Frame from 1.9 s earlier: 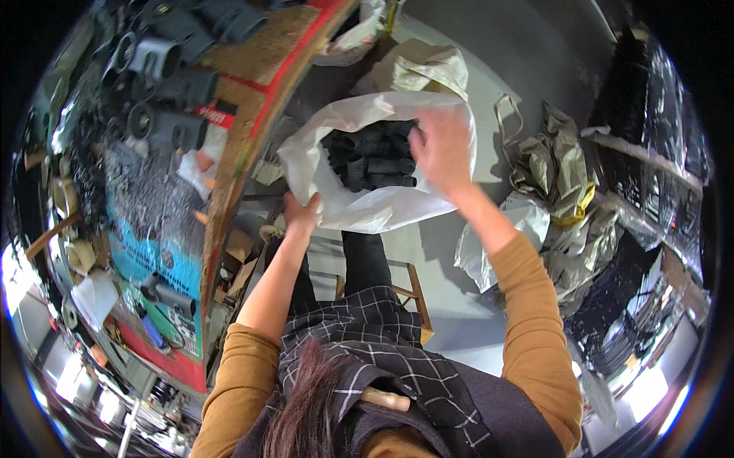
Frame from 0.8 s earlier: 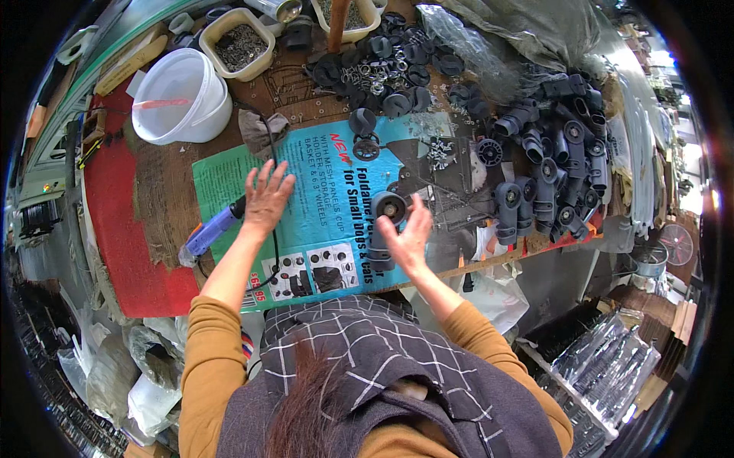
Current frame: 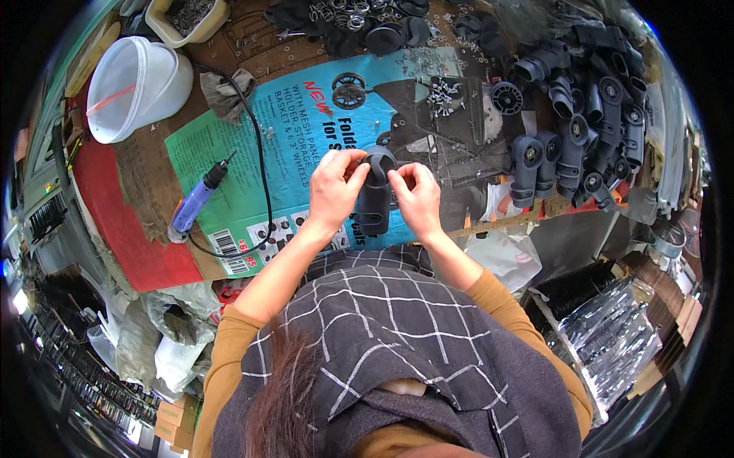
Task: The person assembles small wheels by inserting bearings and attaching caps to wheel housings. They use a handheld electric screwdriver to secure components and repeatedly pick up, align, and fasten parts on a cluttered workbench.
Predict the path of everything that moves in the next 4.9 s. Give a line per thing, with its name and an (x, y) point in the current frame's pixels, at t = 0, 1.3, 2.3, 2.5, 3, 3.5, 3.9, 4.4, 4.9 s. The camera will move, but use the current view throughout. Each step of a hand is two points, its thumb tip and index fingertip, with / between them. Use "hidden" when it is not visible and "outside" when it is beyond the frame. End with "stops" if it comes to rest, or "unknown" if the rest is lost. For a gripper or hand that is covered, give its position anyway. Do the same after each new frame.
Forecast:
gray plastic wheel housing: (374, 195) (374, 209) (373, 183) (368, 196) (377, 214) (385, 233) (380, 203) (305, 168) (297, 167)
gray plastic wheel housing: (525, 169) (525, 169) (525, 169) (525, 169) (525, 169) (525, 169) (525, 169) (525, 167) (392, 186)
round gray knob cap: (377, 164) (377, 182) (370, 163) (372, 157) (384, 193) (396, 203) (384, 185) (298, 142) (288, 146)
left hand: (365, 171)/(363, 159) (369, 186)/(365, 163) (373, 174)/(343, 154) (355, 165)/(347, 139) (316, 153)/(370, 155) (334, 162)/(379, 163) (337, 140)/(380, 153) (307, 139)/(292, 114) (380, 146)/(379, 135)
right hand: (393, 174)/(400, 179) (383, 181)/(386, 169) (365, 210)/(389, 171) (364, 218)/(361, 193) (369, 249)/(382, 206) (381, 201)/(399, 186) (373, 236)/(405, 184) (506, 164)/(539, 162) (395, 87)/(408, 70)

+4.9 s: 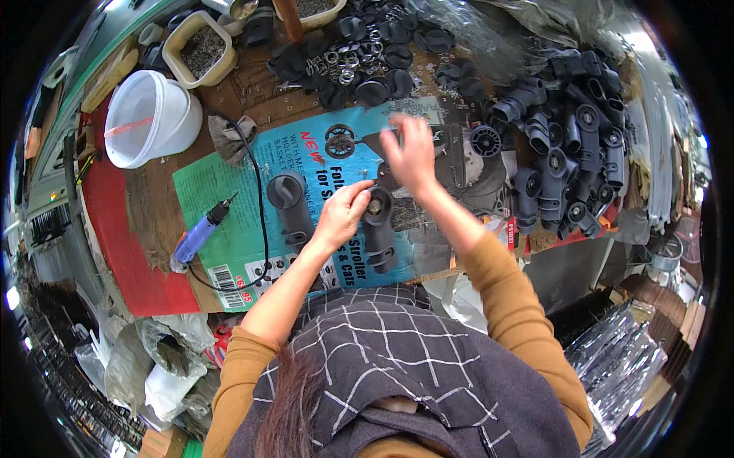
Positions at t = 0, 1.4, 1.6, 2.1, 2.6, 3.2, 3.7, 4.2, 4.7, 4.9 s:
gray plastic wheel housing: (292, 211) (292, 211) (292, 211) (292, 211) (292, 211) (292, 211) (292, 211) (292, 211) (404, 268) (451, 287)
gray plastic wheel housing: (378, 229) (384, 241) (383, 251) (383, 251) (385, 233) (381, 256) (381, 253) (404, 266) (452, 300) (466, 308)
left hand: (368, 192)/(368, 182) (379, 223)/(373, 201) (379, 238)/(377, 215) (379, 242)/(379, 215) (376, 211)/(360, 192) (333, 202)/(371, 204) (327, 202)/(367, 202) (356, 198)/(358, 199) (400, 260)/(410, 238) (420, 259)/(412, 231)
right hand: (381, 137)/(393, 120) (392, 221)/(394, 206) (394, 236)/(395, 215) (390, 230)/(391, 217) (371, 263)/(387, 228) (373, 274)/(387, 240) (373, 271)/(397, 234) (393, 282)/(395, 248) (449, 307)/(419, 283) (464, 315)/(447, 293)

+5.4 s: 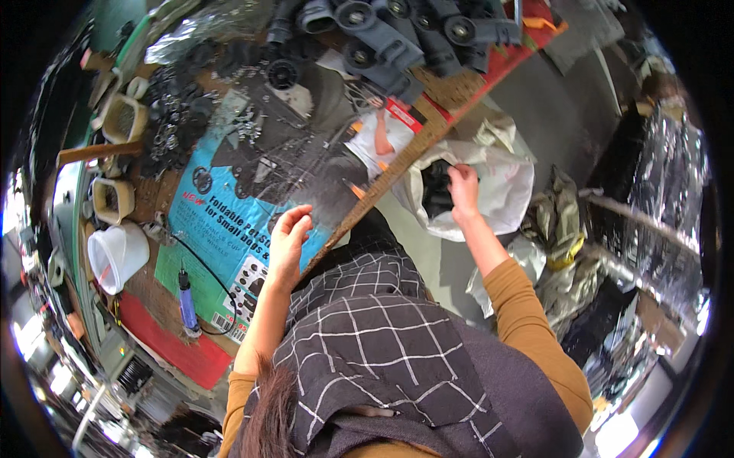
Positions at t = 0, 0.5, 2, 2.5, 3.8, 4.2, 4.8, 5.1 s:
gray plastic wheel housing: (381, 71) (369, 75) (267, 226) (280, 234) (259, 221) (215, 257) (221, 261) (219, 266)
round gray knob cap: hidden hidden (260, 205) (276, 215) (253, 210) (207, 227) (211, 234) (211, 238)
left hand: (307, 218)/(309, 208) (258, 232)/(261, 222) (254, 215)/(248, 202) (268, 224)/(261, 210) (258, 217)/(242, 220) (170, 249)/(199, 219) (175, 250)/(196, 226) (177, 250)/(199, 224)
right hand: (446, 164)/(450, 164) (376, 96)/(387, 58) (261, 203)/(264, 187) (281, 211)/(280, 196) (266, 245)/(265, 199) (229, 275)/(231, 245) (209, 259)/(227, 220) (201, 240)/(227, 233)

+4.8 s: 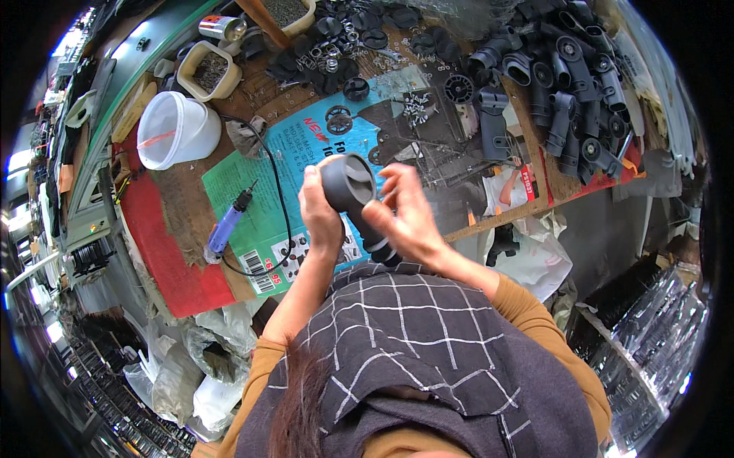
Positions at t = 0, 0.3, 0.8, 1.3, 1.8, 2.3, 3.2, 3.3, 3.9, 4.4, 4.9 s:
gray plastic wheel housing: (361, 212) (370, 217) (359, 190) (378, 198) (388, 190) (499, 247) hidden hidden hidden hidden hidden
gray plastic wheel housing: (494, 125) (494, 125) (494, 125) (494, 125) (494, 125) (494, 125) (418, 175) (376, 194) (370, 192) (377, 199) (378, 200)
round gray knob cap: (356, 88) (356, 88) (356, 88) (356, 88) (356, 88) (356, 88) (356, 88) (356, 88) (355, 139) (371, 177) (373, 176)
left hand: (303, 169)/(342, 161) (316, 172)/(351, 163) (303, 159)/(337, 150) (385, 176)/(344, 139) (390, 171)/(356, 128) (394, 182)/(394, 162) (368, 164)/(356, 154) (357, 157)/(350, 148) (347, 147)/(343, 137) (365, 185)/(356, 180) (368, 184)/(361, 165)
right hand: (362, 205)/(382, 177) (367, 181)/(384, 191) (372, 224)/(374, 166) (384, 214)/(360, 194) (400, 187)/(372, 190) (498, 248)/(497, 242) (437, 179)/(431, 167) (393, 186)/(391, 178) (377, 155)/(374, 148) (383, 180)/(394, 181) (383, 177)/(383, 164)

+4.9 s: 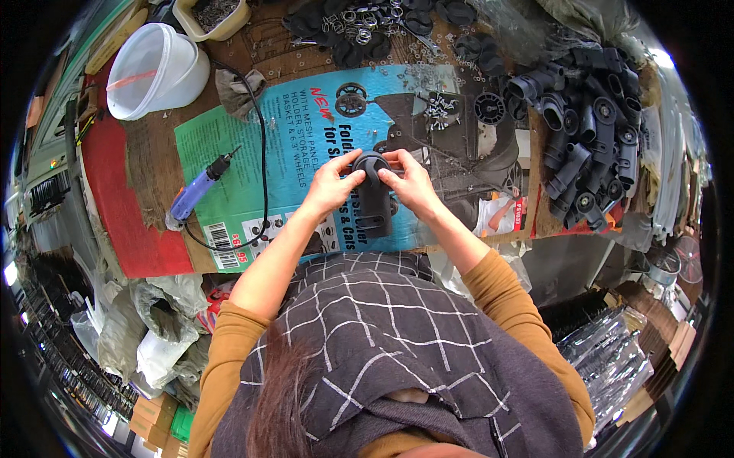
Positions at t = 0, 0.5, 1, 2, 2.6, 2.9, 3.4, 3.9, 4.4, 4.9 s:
gray plastic wheel housing: (372, 197) (371, 205) (369, 212) (370, 208) (378, 212) (366, 185) (296, 189) (288, 182) stops
gray plastic wheel housing: hidden hidden hidden hidden hidden hidden (522, 91) (361, 162) (380, 195) (380, 195)
round gray knob cap: (372, 169) (371, 178) (370, 187) (373, 177) (383, 182) (367, 164) (290, 163) (283, 163) stops
round gray knob cap: hidden hidden hidden hidden hidden hidden hidden hidden (390, 100) (390, 186)
left hand: (363, 176)/(358, 151) (364, 191)/(361, 163) (362, 203)/(362, 175) (311, 135)/(363, 147) (323, 144)/(360, 144) (316, 130)/(353, 136) (290, 166)/(281, 138) (353, 110)/(347, 112) (368, 116)/(373, 113) (380, 180)/(375, 162)
right hand: (381, 173)/(384, 157) (380, 183)/(384, 169) (376, 191)/(379, 174) (359, 236)/(371, 201) (372, 179)/(387, 174) (358, 219)/(381, 162) (527, 88)/(523, 69) (399, 103)/(405, 96) (403, 109)/(407, 97) (396, 176)/(395, 168)

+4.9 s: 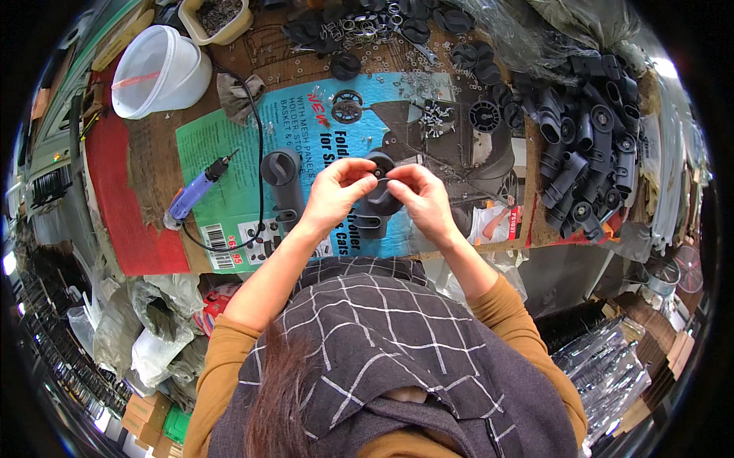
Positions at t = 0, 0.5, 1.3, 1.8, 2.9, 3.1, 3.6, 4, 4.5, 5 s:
gray plastic wheel housing: (286, 187) (286, 187) (286, 187) (286, 187) (286, 187) (286, 187) (286, 187) (286, 187) (280, 172) (400, 222)
gray plastic wheel housing: (373, 206) (374, 199) (371, 204) (371, 211) (365, 190) (368, 200) (366, 208) (377, 221) (397, 233) (430, 261)
round gray knob cap: (383, 192) (376, 172) (376, 178) (376, 185) (372, 154) (376, 168) (377, 179) (395, 198) hidden hidden
left hand: (374, 186)/(369, 169) (367, 171)/(364, 151) (369, 181)/(368, 155) (369, 188)/(367, 163) (357, 149)/(350, 139) (344, 156)/(350, 143) (323, 153)/(359, 161) (340, 168)/(373, 167) (329, 169)/(310, 157) (415, 226)/(415, 198)
right hand: (389, 183)/(389, 175) (390, 176)/(396, 165) (386, 190)/(389, 165) (384, 189)/(387, 172) (366, 210)/(362, 191) (363, 227)/(364, 200) (363, 228)/(375, 197) (384, 205)/(399, 200) (396, 248)/(382, 223) (449, 278)/(426, 248)

